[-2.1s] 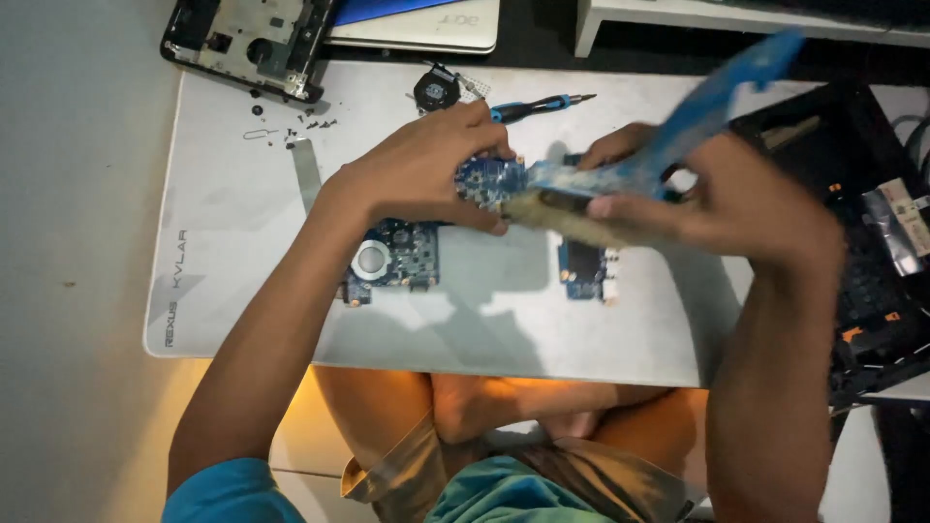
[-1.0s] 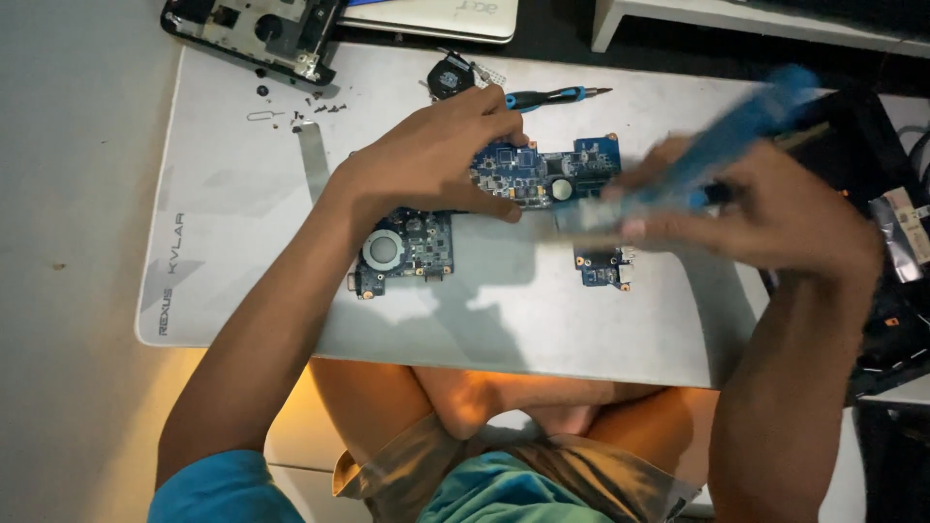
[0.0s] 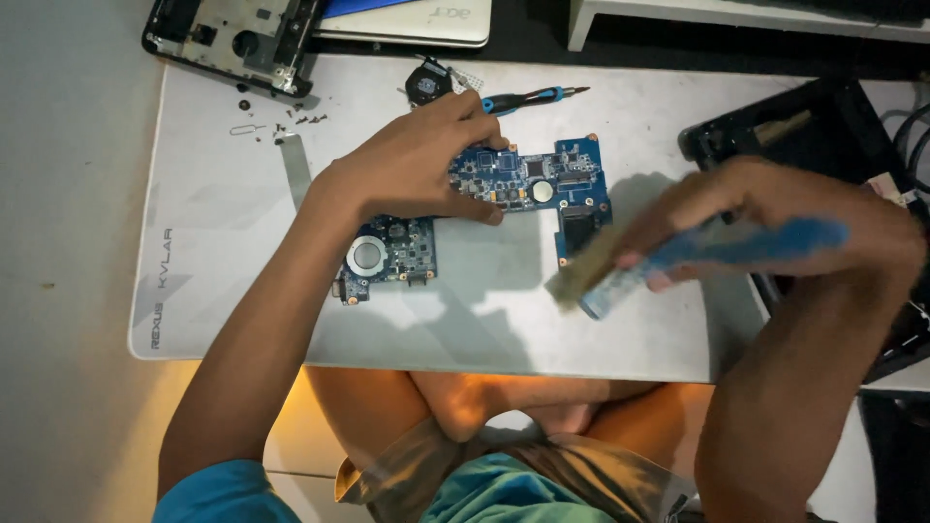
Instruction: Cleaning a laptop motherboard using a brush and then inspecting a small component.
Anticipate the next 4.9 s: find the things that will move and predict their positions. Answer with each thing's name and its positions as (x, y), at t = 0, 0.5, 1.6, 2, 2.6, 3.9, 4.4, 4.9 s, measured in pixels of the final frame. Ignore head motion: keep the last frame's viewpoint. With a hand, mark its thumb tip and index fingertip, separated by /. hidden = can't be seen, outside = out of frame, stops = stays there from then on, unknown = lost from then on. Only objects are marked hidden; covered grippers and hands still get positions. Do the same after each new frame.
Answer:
blue-handled paintbrush: (683, 254) (664, 249) (672, 90) (485, 169) (407, 167) (474, 183) (463, 205) (455, 230)
blue laptop motherboard: (477, 186) (477, 186) (477, 186) (434, 226) (456, 194) (424, 232) (470, 175) (453, 181)
left hand: (499, 223)/(502, 149) (504, 224)/(500, 149) (485, 167)/(487, 144) (404, 208)/(418, 166) (406, 194)/(404, 151) (415, 191)/(435, 160) stops
right hand: (656, 287)/(615, 271) (655, 306)/(617, 275) (615, 111)/(628, 72) (493, 195)/(475, 144) (409, 204)/(409, 174) (488, 212)/(459, 165) (491, 228)/(467, 219) (459, 251)/(431, 234)

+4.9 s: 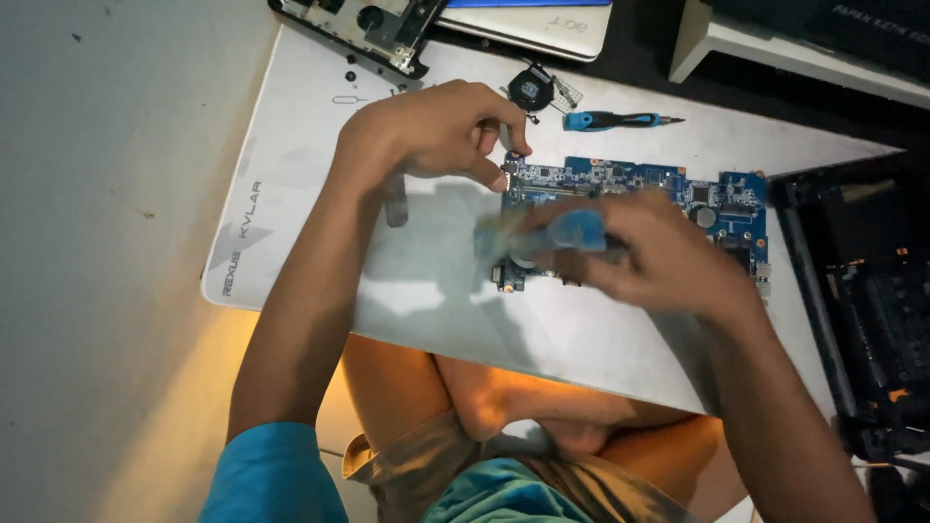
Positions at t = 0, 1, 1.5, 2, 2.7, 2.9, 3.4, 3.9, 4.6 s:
blue-handled paintbrush: (549, 232) (599, 221) (588, 250) (660, 325) (619, 370) (604, 359) (762, 149) outside outside
blue laptop motherboard: (618, 186) (610, 186) (599, 183) (628, 203) (632, 205) (629, 204) (608, 202) (637, 199) (665, 303)
left hand: (504, 192)/(516, 163) (503, 190)/(517, 163) (500, 192)/(514, 164) (501, 188)/(515, 161) (503, 188)/(516, 163) (500, 188)/(518, 160) (518, 211)/(520, 168) (588, 247)/(583, 145) (596, 232)/(612, 264)
right hand: (549, 253)/(523, 232) (583, 253)/(559, 234) (589, 295)/(556, 264) (623, 316)/(596, 286) (614, 378)/(583, 333) (618, 410)/(564, 327) (721, 164)/(745, 150) outside outside

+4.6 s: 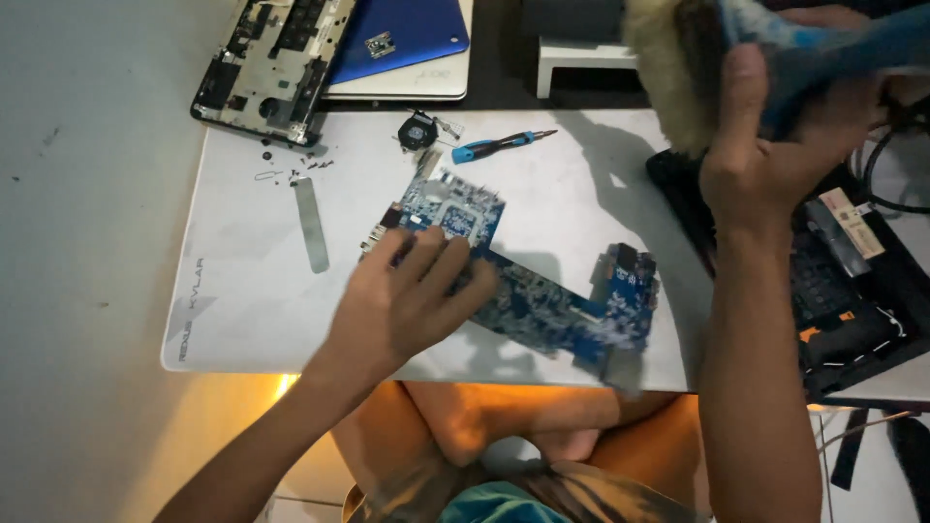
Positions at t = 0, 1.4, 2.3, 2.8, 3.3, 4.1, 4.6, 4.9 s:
blue-handled paintbrush: (785, 55) (446, 125) (450, 131) (446, 150) (503, 137) (467, 169) (509, 136) (422, 246)
blue laptop motherboard: (523, 291) (501, 282) (498, 265) (515, 274) (506, 274) (503, 278) (503, 280) (513, 312)
left hand: (453, 242)/(468, 266) (464, 328)/(456, 281) (410, 232)/(421, 184) (409, 237)/(431, 160) (412, 241)/(421, 177) (405, 245)/(410, 180) (405, 247)/(415, 188) (408, 234)/(421, 192)
right hand: (754, 49)/(789, 32) (423, 146)/(434, 119) (438, 147)/(451, 137) (440, 166)/(443, 150) (482, 166)/(491, 149) (456, 201)/(459, 187) (490, 165)/(505, 145) (418, 258)/(414, 240)

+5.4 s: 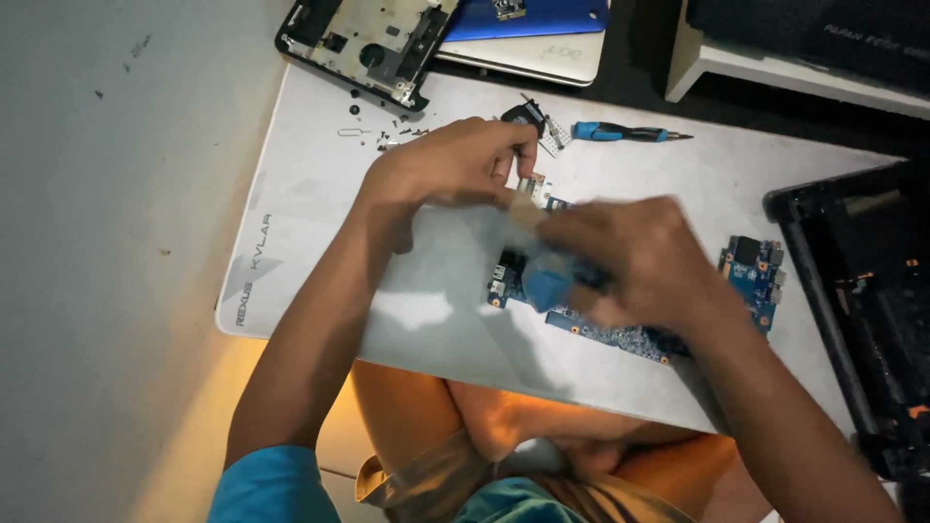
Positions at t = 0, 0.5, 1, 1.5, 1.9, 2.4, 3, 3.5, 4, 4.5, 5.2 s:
blue-handled paintbrush: (541, 261) (633, 169) (672, 141) (639, 164) (572, 225) (638, 171) (598, 210) (697, 239) (697, 267) (605, 346) (584, 342)
blue laptop motherboard: (610, 331) (617, 302) (619, 303) (617, 301) (613, 309) (616, 301) (613, 311) (604, 308) (583, 297) (579, 292) (641, 295)
left hand: (506, 207)/(522, 180) (528, 213)/(518, 180) (531, 216)/(520, 182) (523, 210)/(520, 181) (516, 207)/(520, 183) (524, 216)/(518, 183) (511, 198)/(518, 178) (529, 213)/(517, 179) (528, 214)/(518, 178) (593, 262)/(605, 197) (613, 236)/(594, 227)
right hand: (544, 278)/(538, 238) (604, 199)/(612, 173) (644, 157)/(657, 123) (618, 193)/(607, 174) (595, 252)/(577, 207) (609, 197)/(605, 178) (578, 241)/(567, 218) (655, 257)/(666, 243) (652, 288)/(661, 273) (628, 344)/(592, 290) (612, 353)/(617, 311)

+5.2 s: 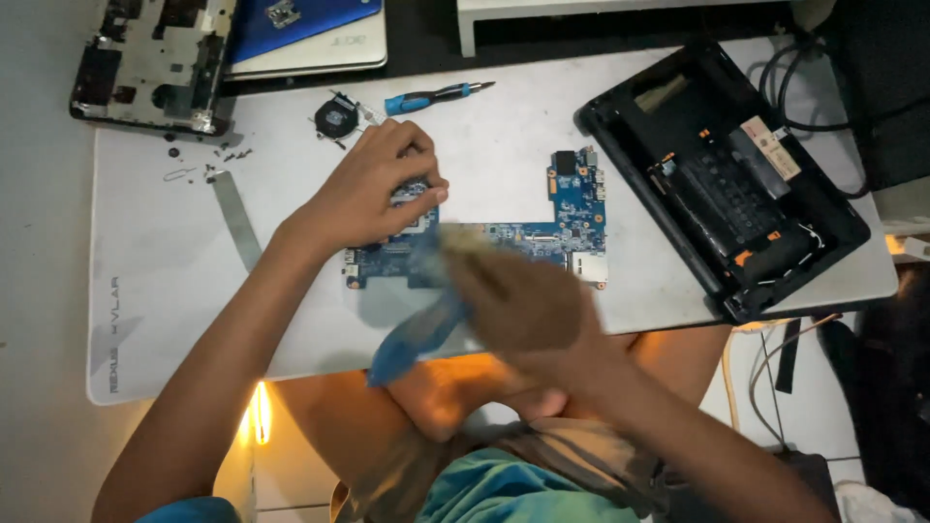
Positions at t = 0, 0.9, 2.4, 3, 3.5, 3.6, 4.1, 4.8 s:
blue-handled paintbrush: (433, 298) (614, 200) (523, 118) (524, 104) (529, 151) (514, 147) (512, 126) (535, 112)
blue laptop motherboard: (494, 240) (452, 251) (356, 277) (364, 265) (367, 259) (369, 259) (363, 259) (361, 263)
left hand: (448, 194)/(432, 192) (442, 197)/(435, 195) (452, 283)/(430, 234) (455, 273)/(427, 231) stops
right hand: (462, 298)/(454, 260) (587, 235)/(584, 217) (491, 146)/(524, 140) (482, 130)/(525, 132) (495, 172)/(519, 166) (485, 172)/(519, 163) (472, 150)/(505, 146) (502, 134)/(532, 133)

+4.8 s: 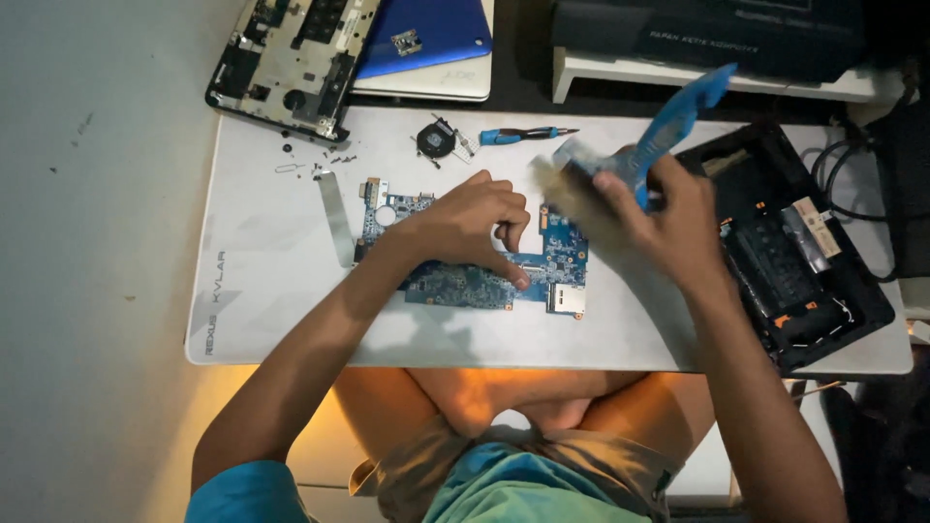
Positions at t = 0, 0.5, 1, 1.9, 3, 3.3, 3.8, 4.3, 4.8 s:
blue-handled paintbrush: (628, 167) (620, 180) (651, 171) (799, 268) (820, 235) (631, 105) (658, 94) (666, 96) (612, 147)
blue laptop motherboard: (472, 278) (473, 275) (471, 276) (581, 281) (772, 210) stops
small black cooling fan: (436, 139) (436, 139) (436, 139) (436, 139) (436, 139) (466, 138) (492, 166) (529, 135) (508, 127)
left hand: (527, 293)/(507, 252) (530, 290)/(509, 250) (530, 290)/(507, 252) (530, 322)/(561, 258) (620, 164)/(627, 163) (482, 143)/(463, 120) (488, 193)/(503, 150) (521, 124)/(546, 122) (510, 122)/(521, 105)
right hand: (596, 181)/(620, 184) (585, 196)/(611, 199) (623, 178)/(637, 173) (765, 271)/(771, 254) (840, 231)/(850, 215) (621, 109)/(615, 98) (657, 87)/(652, 95) (662, 99)/(672, 76) (566, 157)/(586, 123)

